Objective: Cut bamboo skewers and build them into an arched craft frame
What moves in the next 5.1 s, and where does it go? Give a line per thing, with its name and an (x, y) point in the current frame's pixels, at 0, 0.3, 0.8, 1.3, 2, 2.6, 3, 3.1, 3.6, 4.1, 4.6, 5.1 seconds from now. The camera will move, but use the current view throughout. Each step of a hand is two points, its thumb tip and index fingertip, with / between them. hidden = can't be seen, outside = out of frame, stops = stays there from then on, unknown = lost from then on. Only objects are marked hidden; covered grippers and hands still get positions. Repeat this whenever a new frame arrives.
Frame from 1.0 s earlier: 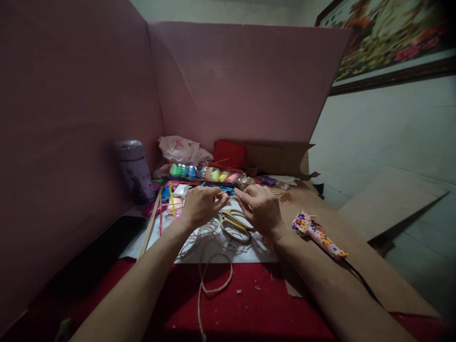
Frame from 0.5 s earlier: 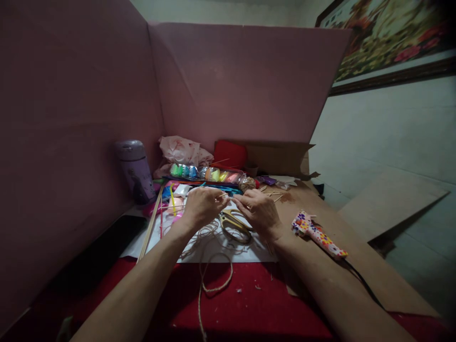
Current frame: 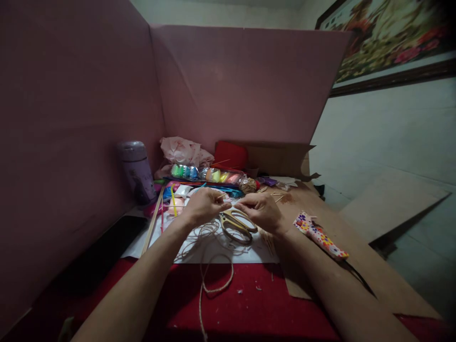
bamboo skewer: (232, 204) (233, 203) (253, 197) hidden hidden hidden hidden hidden hidden hidden hidden hidden
short bamboo stick: hidden (218, 191) (218, 192) (228, 191) (238, 184) (212, 182) (227, 191) (231, 193) (259, 183) (257, 183) (256, 184) (252, 185)
long bamboo skewer: hidden hidden hidden hidden hidden hidden hidden hidden hidden hidden (165, 171) (138, 136)
left hand: (231, 205)/(216, 212) (234, 202)/(219, 209) (228, 199)/(218, 207) (225, 194)/(226, 200) (237, 188)/(246, 193) (220, 179)/(231, 182) (235, 192)/(249, 191) (237, 195)/(251, 194) (178, 189)/(179, 186) (165, 198)/(164, 195) (167, 179)/(166, 176) (165, 156)/(163, 151)
right hand: (235, 205)/(236, 210) (237, 202)/(236, 207) (257, 195)/(255, 198) (251, 196)/(248, 196) (232, 204)/(230, 206) (245, 208)/(246, 209) (225, 217)/(221, 223) (226, 214)/(223, 220) (250, 189)/(247, 199) (246, 192)/(246, 202) (244, 194)/(244, 204) (241, 197)/(240, 206)

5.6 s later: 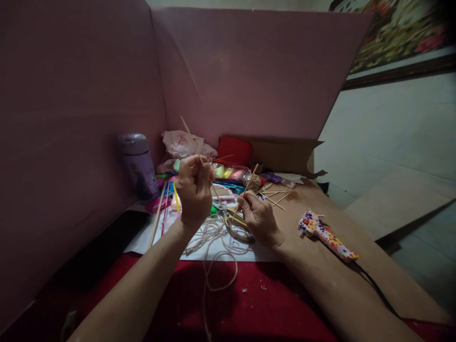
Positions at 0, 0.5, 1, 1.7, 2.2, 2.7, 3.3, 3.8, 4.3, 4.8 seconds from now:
gold-handled scissors: (231, 216) (231, 216) (231, 216) (231, 216) (231, 216) (231, 216) (235, 218) (234, 211) (254, 190) (248, 197)
short bamboo stick: (249, 185) (237, 195) (233, 199) (233, 199) (233, 200) (234, 200) (232, 204) (223, 191) hidden hidden
long bamboo skewer: (200, 158) (234, 162) (233, 163) (236, 165) (236, 165) (238, 165) (232, 166) (211, 142) (213, 157) (224, 171)
left hand: (210, 164)/(206, 163) (235, 186)/(233, 190) (236, 185)/(233, 191) (243, 188)/(238, 194) (242, 186)/(239, 192) (240, 188)/(243, 193) (239, 184)/(238, 195) (226, 169)/(225, 178) (212, 168)/(207, 179) (221, 179)/(216, 190)
right hand: (240, 198)/(239, 209) (235, 207)/(235, 213) (233, 208)/(231, 212) (231, 211)/(234, 216) (231, 212)/(236, 218) (233, 212)/(234, 218) (240, 217)/(240, 215) (240, 219)/(239, 205) (244, 199)/(245, 195) (238, 206)/(237, 202)

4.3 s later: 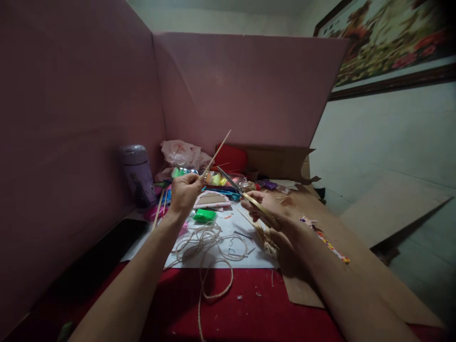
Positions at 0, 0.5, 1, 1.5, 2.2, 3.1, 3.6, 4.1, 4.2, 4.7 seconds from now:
gold-handled scissors: (247, 198) (241, 204) (239, 205) (239, 205) (238, 207) stops
long bamboo skewer: (209, 166) (219, 179) (221, 184) stops
left hand: (208, 177)/(203, 187) (216, 187)/(212, 198) (218, 188)/(213, 200) (218, 189)/(213, 200) (219, 191)/(213, 203) (215, 189)/(211, 193) stops
right hand: (239, 206)/(241, 202) (233, 213)/(233, 209) (233, 214)/(233, 210) (233, 214)/(233, 211) (231, 212)/(235, 217) (230, 209)/(231, 215) (227, 211)/(227, 211) stops

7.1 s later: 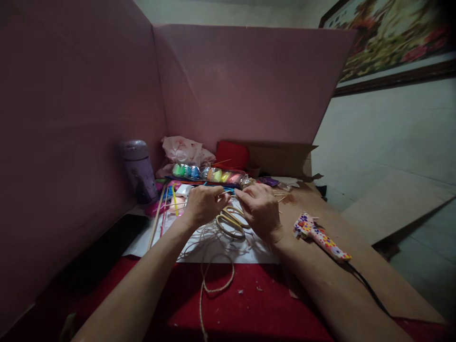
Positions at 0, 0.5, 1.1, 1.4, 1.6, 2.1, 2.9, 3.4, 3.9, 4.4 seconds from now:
short bamboo stick: hidden hidden hidden hidden hidden (209, 188) (213, 190) (232, 198) (229, 197) (234, 192)
long bamboo skewer: (231, 193) (231, 196) (234, 197) (258, 197) (261, 198) hidden hidden hidden hidden hidden
long bamboo skewer: (157, 218) (157, 218) (157, 218) (157, 218) (157, 218) (157, 218) (157, 218) (157, 218) (163, 194) (169, 172)
left hand: (227, 195)/(220, 203) (228, 198)/(221, 204) (231, 193)/(216, 203) (221, 181)/(216, 191) (214, 174)/(215, 185) (205, 171)/(209, 174) (214, 176)/(220, 181) (197, 188)/(199, 189) (177, 188)/(175, 193) (171, 178)/(171, 175)
right hand: (238, 199)/(234, 191) (234, 201)/(234, 201) (240, 200)/(236, 203) (266, 197)/(259, 199) (265, 196)/(259, 198) (220, 211)/(222, 220) (236, 208)/(238, 214) (229, 206)/(233, 220) (228, 208)/(232, 221) (231, 203)/(234, 216)

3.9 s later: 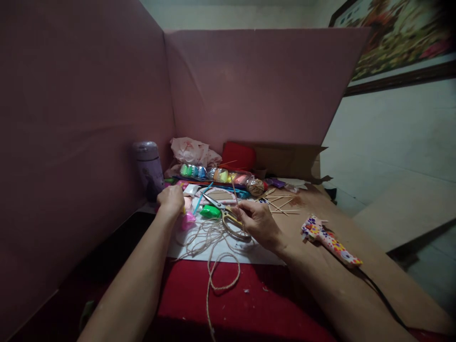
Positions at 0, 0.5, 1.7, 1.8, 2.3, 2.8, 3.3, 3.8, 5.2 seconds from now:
short bamboo stick: (236, 197) (241, 192) (234, 210) (234, 210) (235, 208) (234, 207) stops
long bamboo skewer: (174, 192) (180, 172) (235, 169) (233, 169) (237, 169) (236, 170) (235, 169) (237, 170) (229, 173)
left hand: (185, 187)/(183, 192) (180, 177)/(179, 175) (238, 189)/(236, 195) (236, 189)/(235, 194) (239, 189)/(237, 195) (242, 190)/(240, 195) (242, 189)/(239, 195) (242, 189)/(240, 199) (240, 187)/(235, 194)
right hand: (235, 208)/(238, 221) (238, 203)/(240, 216) (234, 213)/(231, 217) (235, 214)/(231, 216) (235, 215)/(234, 219) (233, 215)/(234, 221) (233, 215)/(234, 221) (235, 216)/(236, 223) (238, 223)/(231, 209)

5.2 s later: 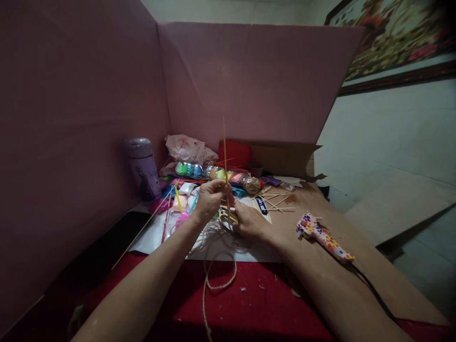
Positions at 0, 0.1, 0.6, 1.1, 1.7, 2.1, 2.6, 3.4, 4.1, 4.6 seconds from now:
gold-handled scissors: (227, 215) (228, 215) (236, 204) (243, 199) stops
short bamboo stick: (229, 204) (229, 205) (215, 179) hidden hidden hidden hidden hidden hidden hidden
long bamboo skewer: (226, 171) (229, 171) (182, 137) (210, 157) (223, 176) (226, 178) stops
left hand: (236, 186)/(231, 193) (238, 186)/(233, 194) (207, 156)/(206, 164) (211, 171)/(205, 179) (218, 183)/(213, 192) (221, 184)/(215, 194) (222, 185)/(215, 197) (221, 188)/(216, 193) (217, 184)/(213, 194) (217, 185)/(211, 195)
right hand: (234, 222)/(227, 208) (235, 220)/(231, 205) (244, 213)/(238, 199) (233, 207)/(237, 197) (233, 207)/(235, 200) (233, 206)/(236, 200) (236, 208)/(232, 203) (234, 204)/(231, 206) (232, 205)/(229, 203) (230, 207)/(229, 204)

